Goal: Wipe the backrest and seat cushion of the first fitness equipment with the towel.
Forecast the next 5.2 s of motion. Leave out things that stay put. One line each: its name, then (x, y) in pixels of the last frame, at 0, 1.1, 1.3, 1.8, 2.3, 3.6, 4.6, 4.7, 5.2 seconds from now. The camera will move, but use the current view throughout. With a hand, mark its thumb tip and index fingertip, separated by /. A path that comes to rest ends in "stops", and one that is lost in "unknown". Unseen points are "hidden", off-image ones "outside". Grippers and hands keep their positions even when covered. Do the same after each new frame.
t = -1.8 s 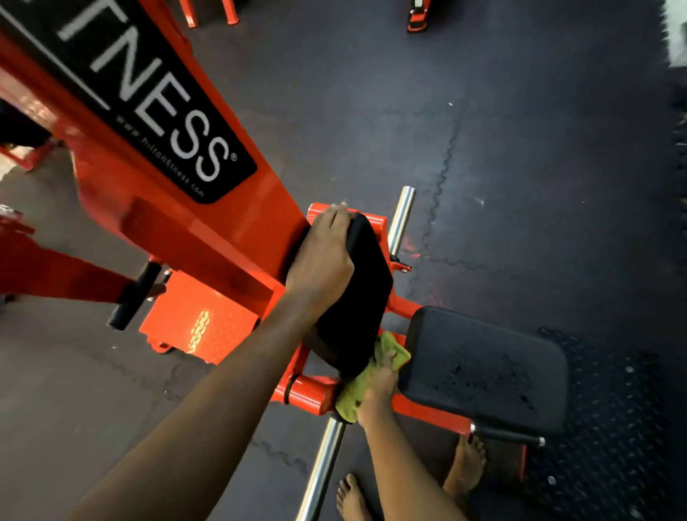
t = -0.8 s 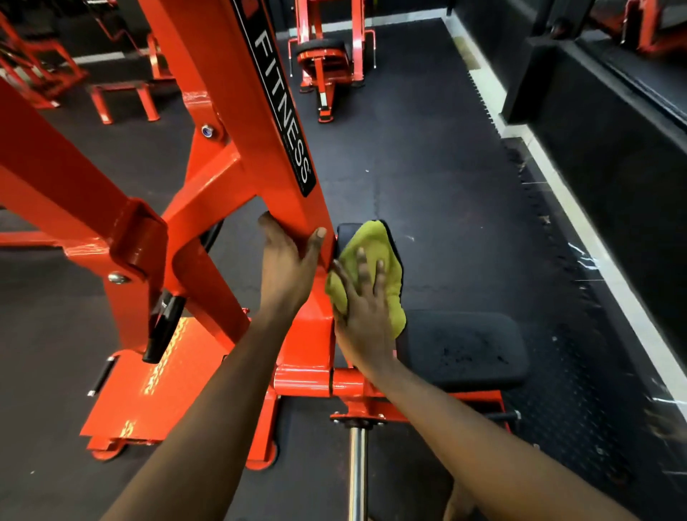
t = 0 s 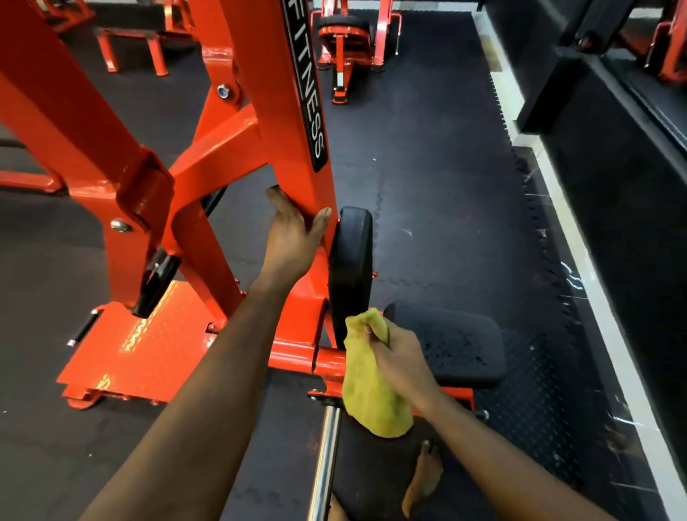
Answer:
yellow-green towel: (374, 378) (368, 303) (372, 324) (375, 325) (378, 336) (393, 303) (573, 394) (565, 383) (557, 359)
left hand: (324, 209)/(283, 189) (342, 287)/(324, 289) (346, 317)/(324, 315) (358, 324)/(339, 326) (360, 328)/(345, 331) (366, 284)/(359, 277) (550, 388)/(529, 390) (553, 380)/(528, 388) (439, 368)/(434, 363)
right hand: (363, 330)/(359, 334) (361, 212)/(351, 209) (360, 212)/(351, 209) (362, 212)/(350, 208) (362, 213)/(351, 207) (385, 240)/(370, 221) (579, 364)/(558, 353) (569, 369)/(557, 356) (541, 344)/(544, 333)

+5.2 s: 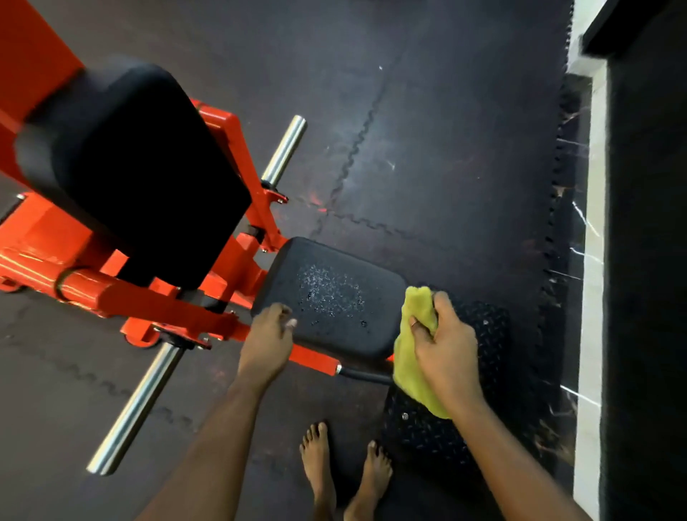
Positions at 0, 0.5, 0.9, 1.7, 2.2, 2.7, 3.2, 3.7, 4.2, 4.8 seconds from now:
yellow-green towel: (419, 350) (369, 319) (374, 319) (382, 303) (381, 296) (371, 293) (366, 302) (358, 319) (384, 356) (370, 324)
left hand: (288, 326)/(286, 318) (270, 292)/(259, 285) (263, 285)/(259, 289) (260, 285)/(259, 279) (262, 285)/(260, 279) (262, 286)/(261, 280) (261, 285)/(260, 280) (261, 286)/(259, 282) (352, 338)/(343, 340) (265, 298)/(254, 291)
right hand: (408, 324)/(416, 311) (338, 337)/(349, 300) (345, 335)/(359, 302) (361, 288)/(376, 264) (352, 280)/(364, 257) (335, 281)/(343, 255) (336, 310)/(343, 281) (320, 329)/(327, 299) (373, 343)/(378, 328) (342, 298)/(360, 273)

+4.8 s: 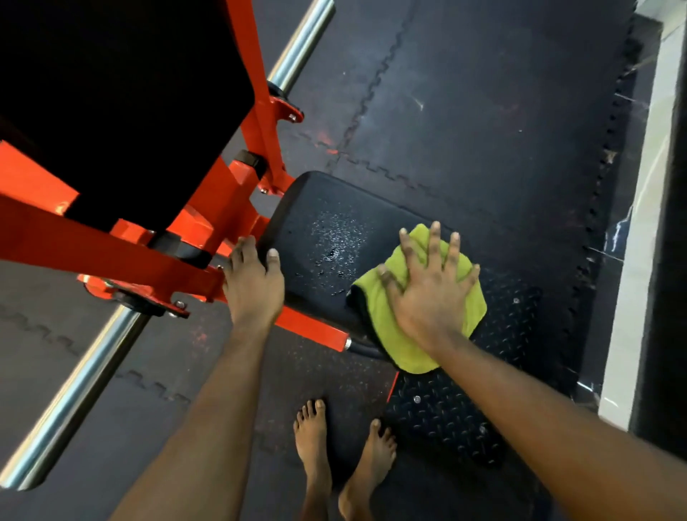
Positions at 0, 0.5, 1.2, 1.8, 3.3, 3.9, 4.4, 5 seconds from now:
yellow-green towel: (419, 301) (420, 285) (406, 283) (399, 300) (406, 253) (369, 212) (391, 248) (352, 257)
left hand: (270, 252)/(253, 241) (271, 260)/(253, 243) (270, 260)/(253, 242) (270, 259)/(253, 242) (271, 260)/(253, 242) (271, 261)/(253, 241) (270, 261)/(253, 241) (241, 275)/(247, 261)
right hand: (384, 261)/(408, 228) (387, 234)/(393, 199) (352, 273)/(374, 227) (367, 286)/(370, 240) (370, 245)/(384, 209) (329, 203)/(339, 176) (341, 234)/(348, 205) (310, 244)/(308, 210)

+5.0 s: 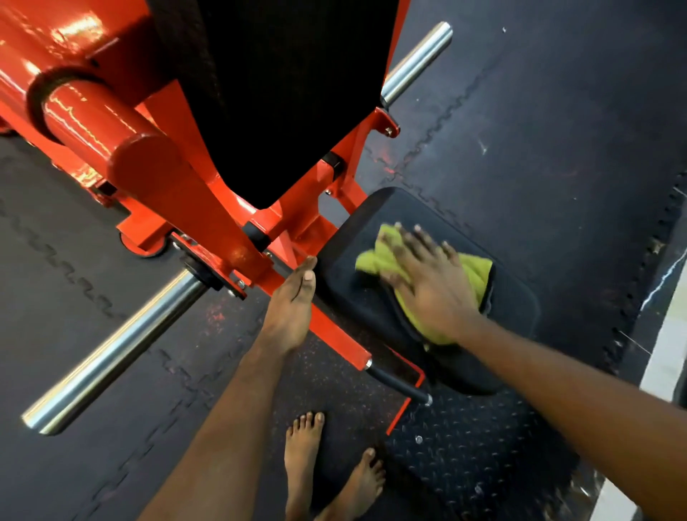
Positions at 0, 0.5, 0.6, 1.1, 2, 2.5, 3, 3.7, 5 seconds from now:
yellow-green towel: (425, 284) (407, 300) (411, 264) (411, 323) (374, 263) (374, 250) (400, 213) (410, 252) (472, 370)
left hand: (311, 272)/(315, 258) (308, 271)/(315, 257) (309, 273)/(314, 258) (265, 276)/(277, 268) (232, 293)/(175, 251) (193, 304)/(176, 283) (201, 303)/(182, 283) (200, 306)/(180, 286) (456, 316)/(451, 299)
right hand: (388, 259)/(390, 225) (369, 297)/(362, 259) (382, 241)/(385, 210) (365, 324)/(362, 281) (317, 253)/(332, 224) (328, 237)/(340, 217) (363, 198)/(373, 183) (374, 256)/(373, 225) (516, 353)/(490, 317)

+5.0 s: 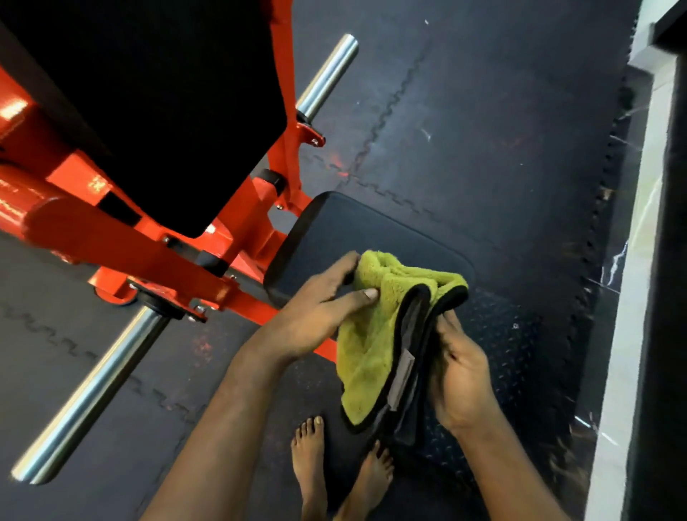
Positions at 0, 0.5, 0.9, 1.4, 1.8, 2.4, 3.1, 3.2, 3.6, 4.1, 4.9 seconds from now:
yellow-green towel: (395, 338) (356, 313) (350, 285) (329, 240) (330, 241) (340, 222) (328, 215) (344, 221) (447, 260) (433, 251) (467, 271)
left hand: (372, 294)/(371, 282) (371, 243)/(340, 239) (395, 270)/(357, 239) (349, 196)/(325, 170) (349, 208)/(320, 186) (358, 191)/(343, 197) (347, 185)/(331, 186) (370, 193)/(362, 191) (497, 256)/(487, 250) (377, 210)/(373, 218) (381, 211)/(373, 218)
right hand: (426, 315)/(403, 290) (411, 309)/(412, 301) (480, 288)/(466, 289) (477, 291)/(471, 292) (478, 288)/(474, 290) (478, 289)/(475, 290) (481, 288)/(478, 288) (479, 289)/(477, 288) (510, 306)/(505, 297) (411, 224)/(435, 238) (469, 269)/(475, 267)

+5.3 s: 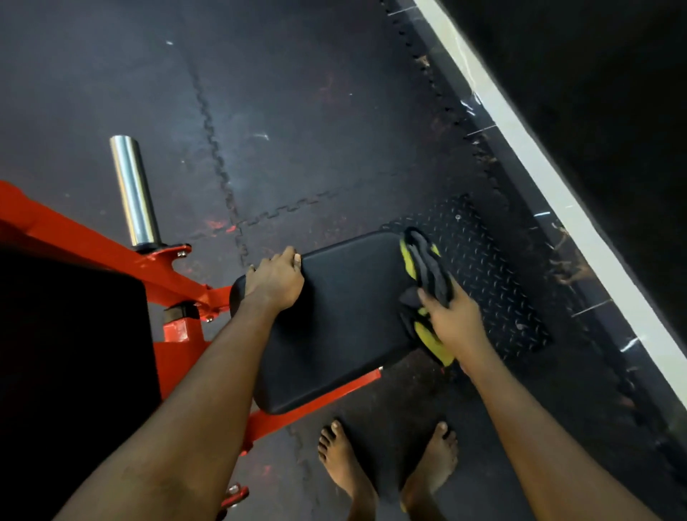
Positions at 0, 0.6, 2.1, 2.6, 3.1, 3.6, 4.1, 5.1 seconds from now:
yellow-green towel: (427, 297) (432, 330) (312, 448) (292, 394) (282, 392) (265, 393) (235, 327) (227, 317)
left hand: (294, 258)/(292, 265) (295, 257)/(289, 266) (292, 474)/(292, 479) (318, 345)/(278, 382) (265, 381)/(246, 410) (274, 381)/(255, 400) (235, 316)/(216, 314) (245, 330)/(233, 320)
right hand: (417, 290)/(430, 266) (418, 351)/(444, 335) (357, 354)/(352, 339) (394, 264)/(414, 238) (393, 265)/(413, 239) (393, 265)/(413, 241) (394, 266)/(414, 241) (404, 262)/(414, 240)

